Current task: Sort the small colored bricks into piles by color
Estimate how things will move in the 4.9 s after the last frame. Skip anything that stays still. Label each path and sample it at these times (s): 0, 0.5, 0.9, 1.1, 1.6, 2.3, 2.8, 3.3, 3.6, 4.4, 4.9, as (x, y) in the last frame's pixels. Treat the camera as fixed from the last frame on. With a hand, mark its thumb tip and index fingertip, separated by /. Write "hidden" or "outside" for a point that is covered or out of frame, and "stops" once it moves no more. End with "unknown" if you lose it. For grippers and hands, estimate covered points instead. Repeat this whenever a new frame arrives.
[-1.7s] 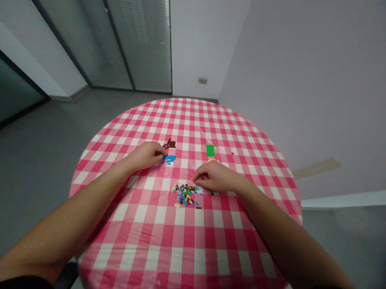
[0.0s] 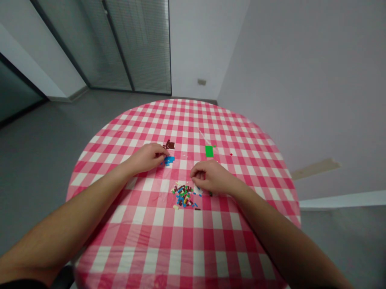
tiny red brick: hidden (188, 170) (187, 170) (186, 169) (186, 170) (186, 171) (186, 178) (193, 164) (195, 163) (188, 164) (196, 156)
left hand: (164, 157)/(170, 159) (181, 173)/(186, 175) (183, 171)/(187, 173) (184, 170)/(186, 175) (183, 170)/(184, 174) (184, 170)/(184, 174) (186, 178)/(183, 177) (182, 164)/(179, 169) stops
right hand: (196, 179)/(192, 182) (189, 174)/(190, 171) (187, 173)/(190, 171) (187, 173)/(188, 171) (187, 173)/(186, 174) (186, 173)/(185, 175) (186, 181)/(185, 181) (193, 165)/(193, 167) (195, 163)/(193, 165) (189, 164)/(189, 166) (198, 157)/(197, 160)

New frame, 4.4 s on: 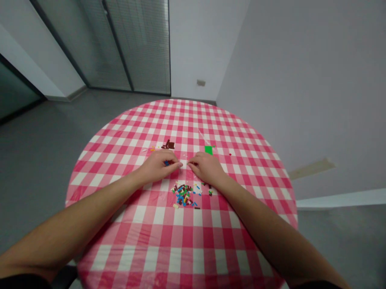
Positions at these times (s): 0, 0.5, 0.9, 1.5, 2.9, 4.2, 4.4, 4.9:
tiny red brick: (188, 164) (196, 156) (217, 157) hidden hidden hidden hidden hidden
left hand: (182, 164)/(178, 169) (182, 163)/(178, 169) (182, 164)/(178, 170) (178, 180)/(182, 183) (186, 169)/(185, 175) (184, 173)/(183, 178) (184, 173)/(183, 178) (186, 175)/(187, 176)
right hand: (188, 164)/(188, 165) (197, 157)/(196, 159) (221, 157)/(218, 161) (216, 154)/(214, 158) (189, 173)/(187, 174) (196, 177)/(192, 181) (196, 174)/(192, 178) (189, 174)/(189, 174)

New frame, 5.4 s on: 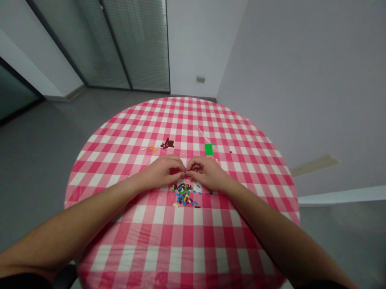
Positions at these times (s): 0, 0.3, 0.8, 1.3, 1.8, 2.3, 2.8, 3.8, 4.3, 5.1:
tiny white brick: (186, 171) (186, 170) (185, 167) (185, 167) (185, 167) (185, 168) (185, 168) (192, 162) (193, 155) hidden
left hand: (184, 172)/(184, 176) (184, 172)/(184, 175) (185, 168)/(184, 173) (184, 167)/(183, 173) (184, 168)/(183, 173) (185, 168)/(183, 174) (184, 168)/(184, 173) (181, 162)/(185, 165) (173, 150)/(176, 151) (171, 188)/(176, 191)
right hand: (185, 174)/(187, 173) (187, 173)/(187, 173) (186, 171)/(184, 170) (186, 171)/(184, 171) (186, 171)/(184, 171) (186, 171)/(184, 171) (186, 171)/(183, 171) (191, 160)/(191, 162) (193, 154)/(193, 155) (191, 160)/(187, 157)

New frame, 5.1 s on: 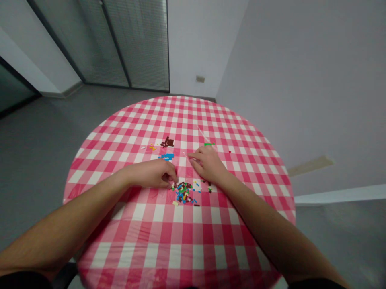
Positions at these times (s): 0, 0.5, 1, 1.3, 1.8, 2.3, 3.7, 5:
small white brick: hidden hidden (176, 184) (181, 165) (182, 163) (188, 156) hidden hidden
small dark brown brick: hidden (180, 181) (180, 181) (180, 181) (180, 181) (180, 181) (185, 183) (186, 168)
left hand: (171, 187)/(176, 189) (171, 183)/(173, 187) (173, 185)/(174, 191) (178, 167)/(179, 168) (183, 165)/(180, 162) (178, 161)/(180, 162) (179, 167)/(180, 170) (181, 169)/(184, 171)
right hand: (191, 159)/(187, 156) (187, 166)/(185, 166) (187, 180)/(184, 186) (184, 168)/(180, 167) (184, 164)/(181, 165) (191, 159)/(189, 159) (190, 182)/(186, 184) (190, 169)/(187, 170)

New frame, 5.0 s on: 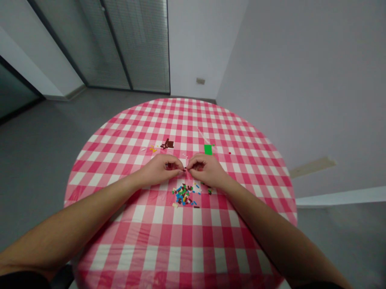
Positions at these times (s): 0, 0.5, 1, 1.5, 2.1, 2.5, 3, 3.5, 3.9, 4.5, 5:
small dark brown brick: (185, 169) (184, 169) (167, 146) (169, 150) stops
left hand: (181, 171)/(183, 172) (180, 170)/(184, 171) (167, 148)/(168, 148) (168, 151)/(170, 151) (169, 149)/(170, 150) (170, 148)/(170, 150) (174, 157)/(175, 159) (180, 183)/(186, 186) (181, 185)/(186, 189) (184, 186)/(184, 191) (185, 173)/(185, 175)
right hand: (190, 171)/(186, 171) (188, 172)/(186, 173) (191, 167)/(186, 166) (190, 166)/(184, 165) (193, 186)/(188, 188) (196, 188)/(186, 190) (200, 186)/(191, 189) (194, 188)/(189, 191) (195, 184)/(194, 189) (220, 154)/(220, 159) (212, 152)/(209, 155)

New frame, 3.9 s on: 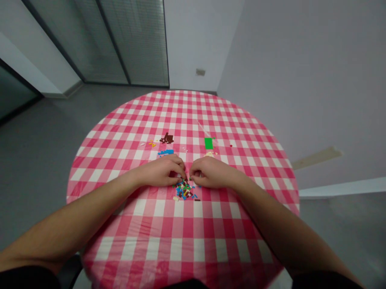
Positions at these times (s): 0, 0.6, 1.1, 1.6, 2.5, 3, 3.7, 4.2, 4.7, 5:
small green brick: hidden hidden (186, 165) (183, 164) (219, 147) stops
tiny dark brick: hidden hidden hidden (182, 164) (185, 162) (185, 163) (190, 167) (172, 143) (161, 137) (161, 138)
left hand: (181, 179)/(186, 183) (184, 180)/(185, 185) (186, 167)/(186, 169) (187, 163)/(183, 162) (186, 165)/(185, 164) (186, 165)/(184, 165) (188, 170)/(188, 168) (172, 144)/(172, 145) (160, 136)/(162, 137) (160, 136)/(162, 138)
right hand: (195, 178)/(194, 182) (221, 147)/(221, 152) (212, 146)/(210, 148) (186, 166)/(184, 165) (224, 147)/(220, 150) (218, 158)/(211, 159) (199, 169)/(192, 171) (207, 177)/(201, 177) (208, 175)/(205, 180) (206, 174)/(204, 179)

